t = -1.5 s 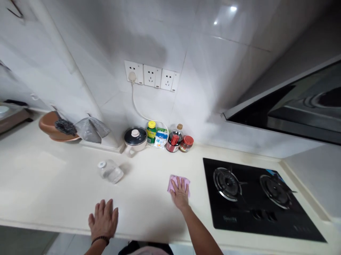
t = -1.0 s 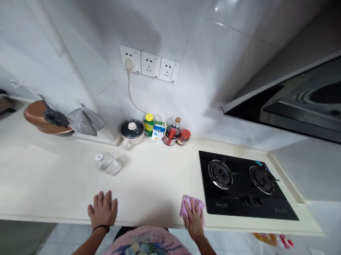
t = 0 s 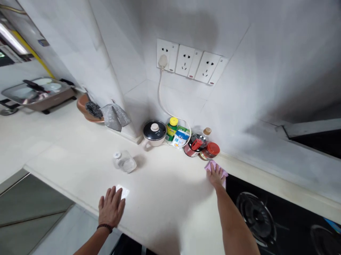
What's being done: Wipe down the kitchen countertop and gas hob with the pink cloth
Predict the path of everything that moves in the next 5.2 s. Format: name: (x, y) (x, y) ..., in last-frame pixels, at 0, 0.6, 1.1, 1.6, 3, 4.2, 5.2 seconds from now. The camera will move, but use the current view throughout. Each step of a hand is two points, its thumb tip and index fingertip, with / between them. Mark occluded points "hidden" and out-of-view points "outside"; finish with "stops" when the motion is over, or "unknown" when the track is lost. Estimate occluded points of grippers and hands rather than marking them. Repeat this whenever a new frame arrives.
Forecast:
pink cloth: (216, 171) (199, 168) (185, 175) (174, 160) (193, 211) outside (147, 202)
left hand: (121, 199)/(121, 189) (121, 199)/(121, 189) (122, 199)/(121, 189) (122, 199)/(122, 188) (123, 199)/(121, 189) (123, 199)/(121, 189) (140, 215)/(149, 200)
right hand: (209, 169)/(212, 164) (192, 167)/(196, 161) (177, 175)/(180, 167) (168, 162)/(170, 155) (183, 214)/(187, 202) (196, 253)/(202, 240) (163, 214)/(170, 201)

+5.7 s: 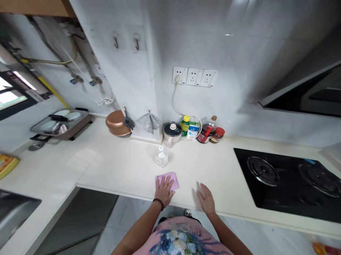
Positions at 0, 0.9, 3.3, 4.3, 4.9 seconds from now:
pink cloth: (167, 181) (143, 184) (146, 150) (128, 169) (162, 184)
clear plastic bottle with white cap: (161, 157) (174, 156) (212, 155) stops
left hand: (173, 193)/(173, 180) (155, 190)/(148, 180) (156, 153)/(150, 148) (134, 171)/(134, 165) (170, 196)/(169, 183)
right hand: (198, 192)/(200, 185) (172, 157)/(180, 148) (208, 192)/(213, 183) stops

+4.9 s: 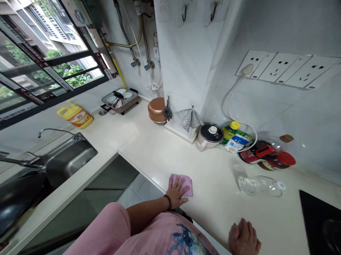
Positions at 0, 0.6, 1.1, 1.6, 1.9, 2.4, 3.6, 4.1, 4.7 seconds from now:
pink cloth: (182, 186) (151, 165) (150, 165) (183, 186) (171, 167) (140, 155) (168, 139) (152, 140) (193, 180)
left hand: (187, 202)/(189, 188) (154, 169)/(154, 161) (154, 169)/(153, 161) (184, 196)/(189, 185) (174, 173)/(176, 165) (144, 155)/(141, 150) (172, 142)/(172, 137) (156, 142)/(154, 138) (193, 189)/(198, 180)

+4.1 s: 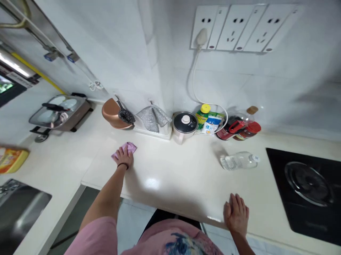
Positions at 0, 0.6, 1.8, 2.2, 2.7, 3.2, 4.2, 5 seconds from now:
pink cloth: (124, 151) (180, 177) (197, 202) (201, 184) (206, 162) (210, 143) (195, 189) (267, 221)
left hand: (129, 152)/(125, 147) (182, 186)/(185, 174) (197, 213)/(205, 203) (203, 194)/(209, 185) unknown
right hand: (227, 206)/(232, 195) (227, 204)/(232, 194) (229, 205)/(236, 196) (227, 205)/(234, 196) (225, 204)/(235, 196) (225, 205)/(234, 196) (203, 195)/(205, 183) (255, 213)/(258, 204)

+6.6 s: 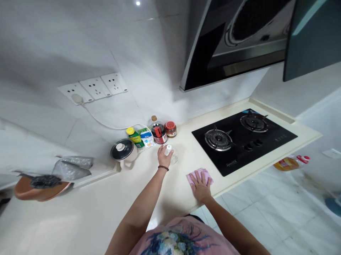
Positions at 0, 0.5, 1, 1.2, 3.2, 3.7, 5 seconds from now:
pink cloth: (200, 178) (194, 182) (170, 166) (168, 157) (208, 169) (184, 196) (239, 163)
clear plastic bottle with white cap: (170, 154) (157, 167) (149, 174) stops
left hand: (172, 151)/(168, 146) (156, 165)/(153, 160) (143, 178)/(137, 171) (135, 196)/(131, 189) (138, 212)/(129, 207) stops
right hand: (192, 185)/(191, 175) (188, 192)/(184, 182) (165, 175)/(162, 168) (162, 164)/(160, 159) (202, 172)/(202, 165) (176, 205)/(177, 192) (230, 160)/(232, 155)

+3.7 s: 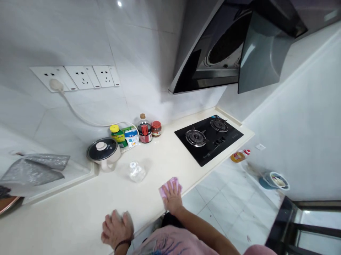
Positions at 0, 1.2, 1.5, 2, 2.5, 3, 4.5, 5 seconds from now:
pink cloth: (170, 189) (211, 156) (199, 155) (201, 154) (196, 167) (210, 167) (201, 172) (167, 190)
right hand: (164, 199)/(164, 187) (205, 154)/(206, 150) (194, 157)/(194, 152) (195, 155)/(196, 150) (191, 171)/(192, 163) (204, 168)/(209, 163) (196, 176)/(199, 169) (164, 202)/(161, 190)

